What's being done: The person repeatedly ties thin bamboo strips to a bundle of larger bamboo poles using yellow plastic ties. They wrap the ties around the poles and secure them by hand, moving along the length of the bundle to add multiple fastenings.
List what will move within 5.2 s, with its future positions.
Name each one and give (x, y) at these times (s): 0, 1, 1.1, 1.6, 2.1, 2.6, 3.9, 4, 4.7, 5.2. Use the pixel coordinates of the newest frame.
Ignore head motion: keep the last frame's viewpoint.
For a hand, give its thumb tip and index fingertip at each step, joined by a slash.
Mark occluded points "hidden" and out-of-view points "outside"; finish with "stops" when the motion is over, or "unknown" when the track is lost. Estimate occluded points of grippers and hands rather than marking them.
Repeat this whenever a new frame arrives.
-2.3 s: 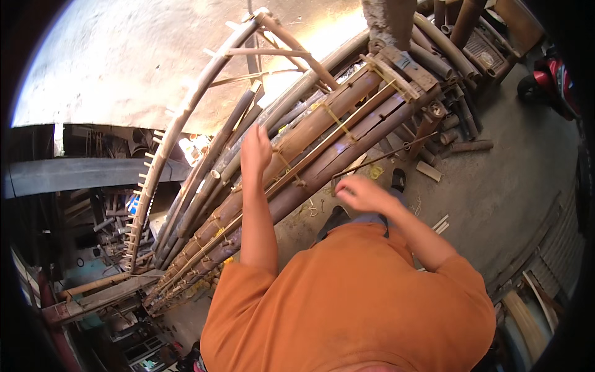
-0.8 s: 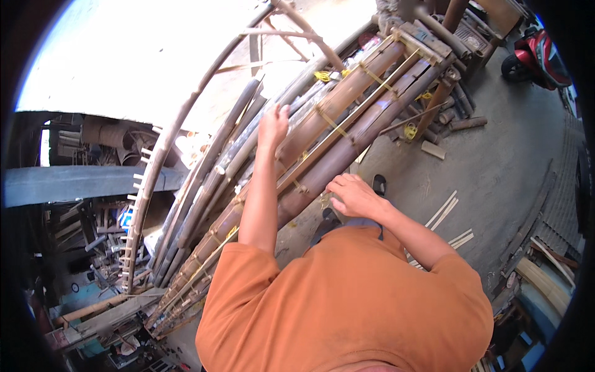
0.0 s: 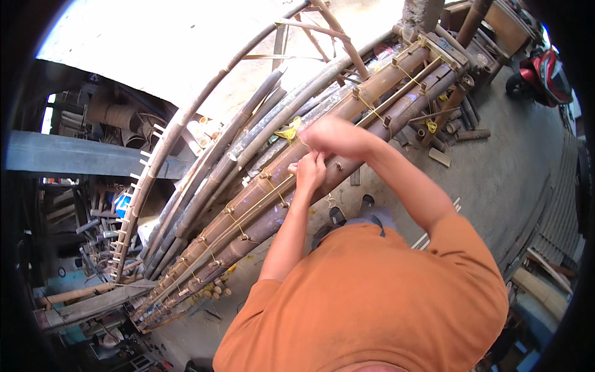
thin bamboo strip: (284, 186) (278, 192) (249, 216) (248, 212) (267, 196) (267, 196) (267, 196) (267, 196) (196, 261) (208, 250)
left hand: (322, 151)/(324, 151) (271, 187)/(270, 182) (282, 197)/(277, 189) (279, 184)/(283, 186) (252, 141)/(260, 142) (231, 201)/(231, 201) (230, 182)/(234, 182) (214, 194)/(216, 191) (212, 240)/(218, 236) (197, 229)/(204, 228)
right hand: (304, 147)/(311, 156) (345, 212)/(336, 215) (312, 211)/(303, 219) (251, 162)/(265, 164) (288, 234)/(302, 234) (263, 259)/(262, 253) (258, 255)/(259, 251) (251, 261)/(250, 255) (190, 220)/(206, 216) (222, 280)/(234, 282)

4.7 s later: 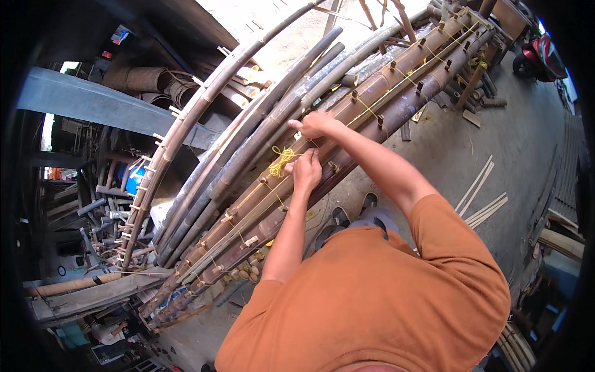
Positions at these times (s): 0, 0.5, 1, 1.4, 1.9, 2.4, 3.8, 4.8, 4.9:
thin bamboo strip: (286, 184) (314, 159) (314, 159) (247, 227) (251, 219) (258, 213) (225, 246) (230, 240) (243, 228)
yellow twine bundle: (281, 160) (286, 145) (291, 130) hidden hidden hidden hidden hidden hidden
yellow twine bundle: hidden hidden hidden (234, 148) (283, 143) (266, 162) hidden hidden hidden
left hand: (315, 150)/(318, 150) (303, 127)/(311, 129) (266, 145)/(266, 147) (280, 199)/(276, 190) (278, 192)/(279, 192) (259, 157)/(262, 157) (245, 226)/(247, 223) (221, 254)/(218, 247) (230, 250)/(225, 241)
right hand: (288, 121)/(304, 124) (328, 205)/(342, 208) (311, 227)/(310, 220) (241, 185)/(239, 196) (289, 238)/(303, 237) (293, 237)/(296, 233) (230, 254)/(239, 254) (234, 266)/(231, 267) (204, 260)/(204, 262)

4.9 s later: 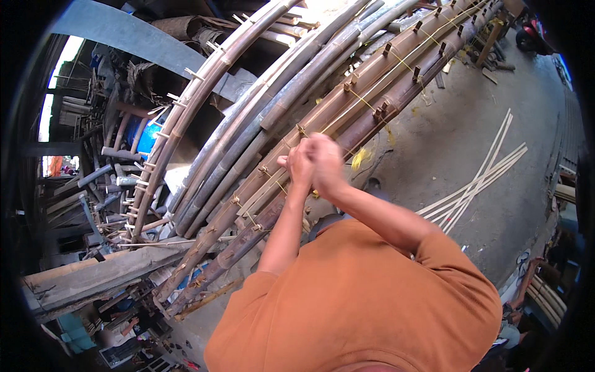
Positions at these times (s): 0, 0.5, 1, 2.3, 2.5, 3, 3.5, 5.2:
thin bamboo strip: (331, 128) (337, 119) (288, 171) (288, 171) (288, 171) (270, 192) (286, 170) hidden
yellow twine bundle: (358, 159) (248, 121) (264, 136) (276, 135) (276, 135) hidden hidden hidden
yellow twine bundle: hidden hidden hidden (281, 220) (335, 183) hidden hidden hidden
left hand: (320, 152)/(311, 143) (306, 146)/(308, 146) (285, 107)/(286, 107) (244, 136)/(253, 137) (252, 138)/(251, 138) (256, 209)/(253, 204) (250, 205)/(254, 203) (434, 230)/(427, 219)
right hand: (313, 138)/(308, 146) (292, 151)/(304, 162) (333, 194)/(342, 194) (285, 233)/(301, 226) (343, 174)/(334, 177) (280, 209)/(271, 214) (203, 198)/(217, 209) (433, 214)/(434, 217)

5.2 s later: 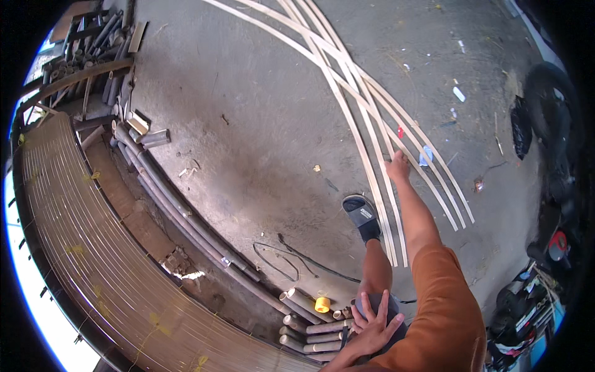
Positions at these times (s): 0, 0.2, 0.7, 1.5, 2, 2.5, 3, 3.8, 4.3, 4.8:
thin bamboo strip: (361, 86) (352, 81) hidden outside (108, 300) hidden (23, 238) (22, 208) (19, 206) (17, 189)
left hand: (402, 312)/(384, 290) (407, 306)/(388, 284) (315, 327)/(317, 310) outside outside unknown
right hand: (388, 161)/(395, 156) (383, 163)/(388, 162) (46, 124)/(90, 128) outside (98, 267)/(97, 239) (58, 162)/(68, 140) (35, 132)/(44, 123) unknown

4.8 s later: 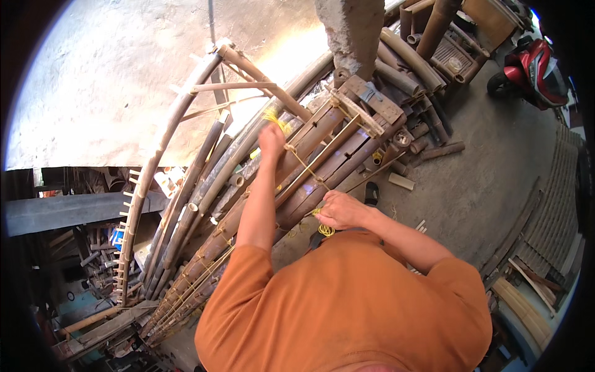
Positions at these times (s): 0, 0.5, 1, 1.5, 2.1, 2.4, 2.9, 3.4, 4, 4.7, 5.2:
thin bamboo strip: (286, 189) (297, 190) (296, 188) (327, 142) (235, 245) (238, 241) (229, 247) (229, 247) (214, 262) (224, 249) (197, 278)
yellow twine bundle: hidden hidden hidden hidden hidden hidden hidden hidden (123, 238) (190, 183) hidden
yellow twine bundle: hidden (409, 167) (336, 122) (361, 170) hidden hidden hidden hidden hidden hidden hidden
left hand: (280, 123)/(282, 125) (354, 132)/(347, 128) (349, 131)/(349, 131) (317, 87)/(312, 87) (271, 210)/(267, 203) (269, 204)/(270, 199) (246, 182)/(255, 182) (221, 208)/(220, 204) (237, 237)/(242, 234) (213, 195)/(217, 193) (218, 258)/(216, 253)
right hand: (323, 217)/(333, 217) (383, 133)/(378, 128) (345, 141)/(358, 143) (374, 171)/(386, 175) (297, 210)/(290, 215) (233, 190)/(245, 186) (283, 250)/(296, 251) (260, 264)/(258, 261) (194, 225)/(208, 217) (254, 275)/(264, 275) (223, 272)/(220, 273)

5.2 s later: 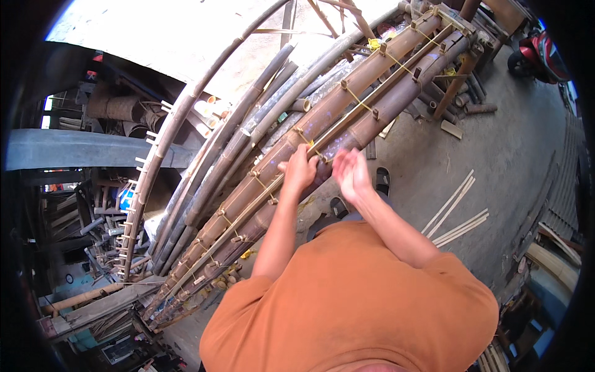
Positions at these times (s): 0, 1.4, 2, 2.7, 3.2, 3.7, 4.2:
thin bamboo strip: (275, 185) (256, 198) (241, 219) (242, 215) (215, 244) stops
yellow twine bundle: hidden hidden (231, 209) (267, 136) hidden hidden hidden
yellow twine bundle: hidden hidden (234, 165) (304, 234) hidden hidden hidden
yellow twine bundle: hidden hidden hidden hidden (152, 193) (243, 171) hidden
left hand: (312, 153)/(306, 149) (258, 146)/(258, 149) (266, 183)/(270, 181) (245, 153)/(248, 154) (241, 217)/(239, 208) (230, 215)/(236, 214) (210, 197)/(209, 189)
right hand: (337, 153)/(329, 158) (300, 222)/(298, 215) (233, 163)/(247, 171) (267, 244)/(269, 239) (193, 217)/(200, 218) (247, 263)/(260, 262) (240, 276)/(238, 269)

